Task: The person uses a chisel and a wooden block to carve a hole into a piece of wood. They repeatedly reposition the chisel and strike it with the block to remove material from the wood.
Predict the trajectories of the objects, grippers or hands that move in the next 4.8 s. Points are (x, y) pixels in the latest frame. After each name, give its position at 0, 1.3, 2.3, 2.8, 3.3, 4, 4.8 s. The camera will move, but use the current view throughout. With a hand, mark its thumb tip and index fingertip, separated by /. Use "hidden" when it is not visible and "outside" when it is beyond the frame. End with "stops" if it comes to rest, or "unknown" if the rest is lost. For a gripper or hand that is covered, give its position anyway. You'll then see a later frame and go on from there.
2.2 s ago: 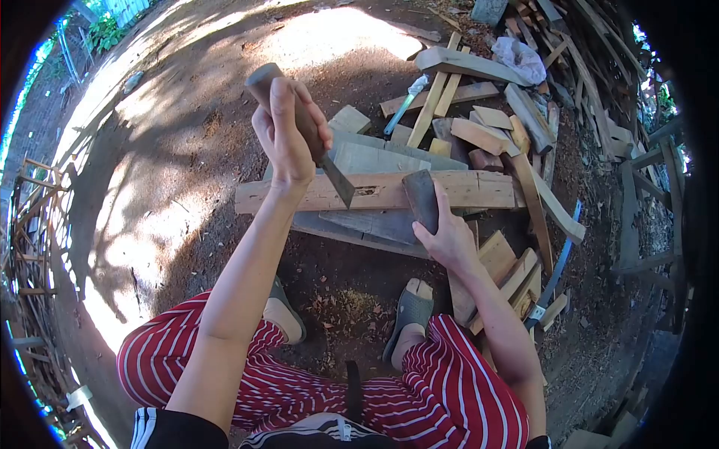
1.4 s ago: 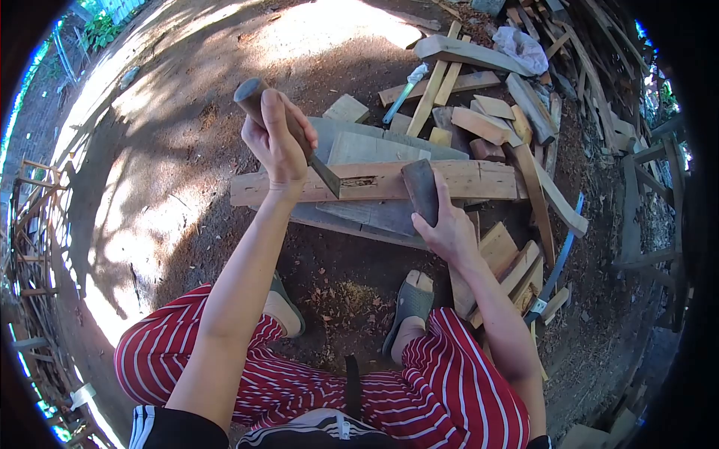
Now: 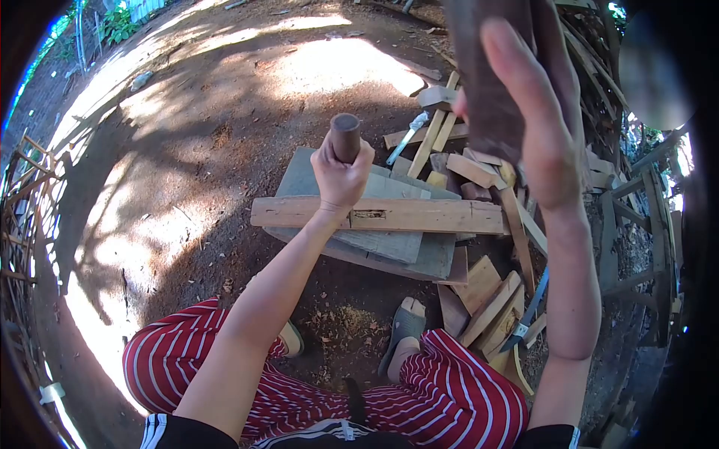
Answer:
wood-handled chisel: (346, 148) (317, 160) (339, 167) (355, 161) (363, 164) (392, 213) (300, 195)
dark wooden striking block: (492, 73) (433, 219) (432, 220) (431, 221) (431, 222) (435, 209) (427, 218)
left hand: (365, 144)/(355, 148) (312, 118)/(305, 123) (306, 113)/(307, 121) (364, 122)/(352, 134) (392, 155)/(381, 158) (411, 221)/(397, 210) (278, 160)/(268, 166)
right hand: outside (426, 237)/(445, 203) (426, 239)/(447, 205) (426, 240)/(447, 203) (425, 239)/(445, 203) (435, 262)/(466, 163) (422, 234)/(441, 200)

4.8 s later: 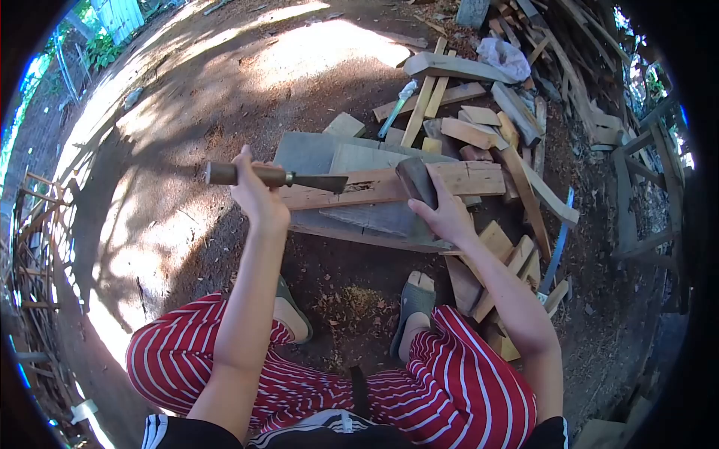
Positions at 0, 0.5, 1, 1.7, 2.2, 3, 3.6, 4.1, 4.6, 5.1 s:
wood-handled chisel: (277, 177) (305, 127) (337, 120) (337, 121) (330, 121) (333, 125) (340, 121) (339, 119) (342, 138) (343, 122)
dark wooden striking block: (418, 184) (419, 187) (419, 187) (418, 187) (417, 187) (325, 80) (335, 65) (419, 167) (417, 179) (418, 179)
left hand: (249, 146)/(243, 154) (269, 66)/(272, 78) (310, 64)/(333, 80) (319, 76)/(336, 90) (321, 82)/(334, 95) (357, 105)/(345, 96) (359, 113)/(346, 106) (356, 94)/(344, 91) (345, 79)/(343, 80) (356, 83)/(348, 84)

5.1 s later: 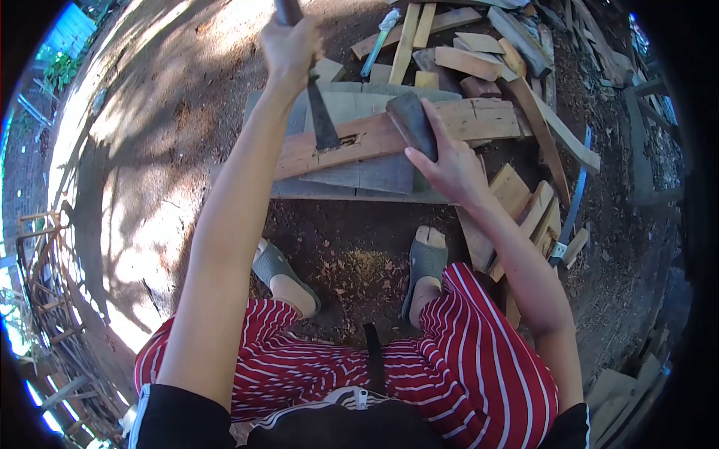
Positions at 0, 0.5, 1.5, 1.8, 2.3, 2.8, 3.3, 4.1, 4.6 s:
wood-handled chisel: (307, 70) (286, 87) (305, 73) (309, 71) (324, 68) (320, 58) (322, 62) (334, 61) (262, 99)
dark wooden striking block: (413, 126) (413, 127) outside outside outside (418, 108) (411, 135) stops
long wooden plank with a mortise hole: (365, 137) (364, 139) (353, 146) (353, 146) (353, 146) (353, 146) (353, 146) (371, 142) (361, 146)
left hand: (314, 20)/(304, 23) (301, 54)/(287, 56) (327, 49)/(308, 42) (326, 52)/(310, 40) (347, 56)/(330, 43) (346, 48)/(327, 37) (334, 29)/(321, 27) (357, 29)/(347, 30) (267, 52)/(250, 63)
right hand: (412, 152)/(429, 99) (410, 153)/(430, 99) outside (308, 18)/outside unknown

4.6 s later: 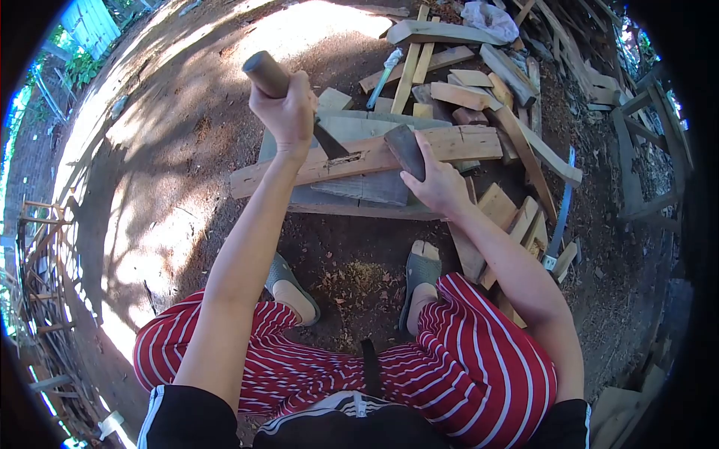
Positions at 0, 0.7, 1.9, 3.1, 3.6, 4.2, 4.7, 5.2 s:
wood-handled chisel: (294, 108) (319, 102) (317, 98) (325, 84) (330, 105) (321, 95) (315, 107) (307, 124)
dark wooden striking block: (407, 153) (408, 150) (313, 31) (407, 151) stops
left hand: (302, 73)/(289, 79) (337, 88)/(327, 86) (335, 82)/(326, 75) (336, 47)/(328, 51) (338, 67)/(335, 73) (335, 75)/(327, 74) (323, 83)/(316, 86) (316, 100)/(309, 105)
right hand: (405, 177)/(420, 132) (407, 173)/(421, 132) (327, 92)/(331, 33) (405, 174)/(421, 126) stops

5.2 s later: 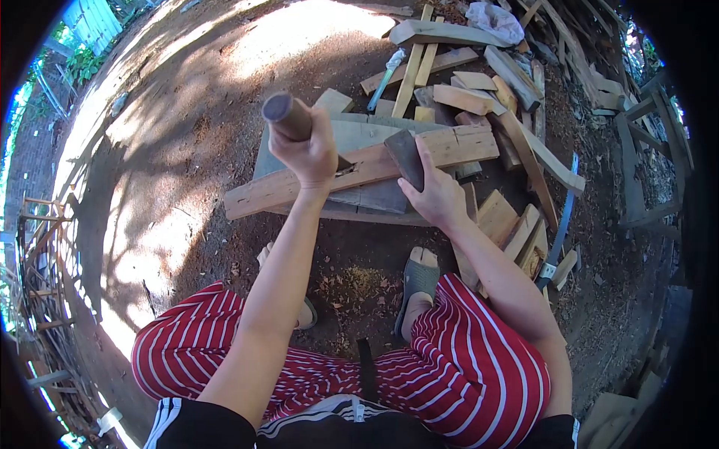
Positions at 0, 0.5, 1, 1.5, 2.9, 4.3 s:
wood-handled chisel: (304, 132) (317, 106) (333, 100) (336, 98) (265, 126) (245, 189)
dark wooden striking block: (407, 159) (412, 151) (362, 4) (406, 96) (410, 152) (411, 152)
left hand: (314, 107)/(306, 112) (332, 90)/(320, 84) (350, 96)/(334, 98) (350, 92)/(339, 88) (266, 77)/(261, 85) (287, 178)/(289, 149)
right hand: (403, 185)/(422, 136) (405, 165)/(419, 122) (342, 42)/outside (393, 114)/(412, 66) (407, 176)/(425, 131) (407, 174)/(426, 132)

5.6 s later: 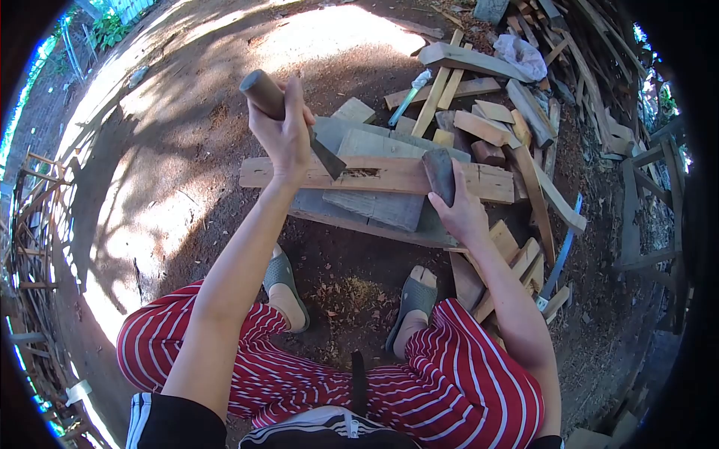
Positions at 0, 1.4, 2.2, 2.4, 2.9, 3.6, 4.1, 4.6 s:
wood-handled chisel: (292, 125) (311, 126) (315, 121) (316, 123) (337, 123) (333, 119) (334, 110) (343, 111)
dark wooden striking block: (439, 176) (440, 177) (440, 177) (440, 177) (440, 176) (441, 176) (455, 170) (451, 169)
left hand: (299, 79)/(289, 90) (309, 79)/(292, 88) (323, 75)/(309, 87) (326, 77)/(313, 89) (372, 104)/(366, 111) (358, 87)/(349, 103) (360, 79)/(353, 94) (375, 88)/(366, 100)
right hand: (433, 196)/(456, 159) (433, 196)/(458, 160) (434, 196)/(458, 159) (435, 196)/(458, 159) (434, 197)/(458, 159) (434, 196)/(459, 160) (447, 188)/(474, 154) (444, 187)/(469, 153)

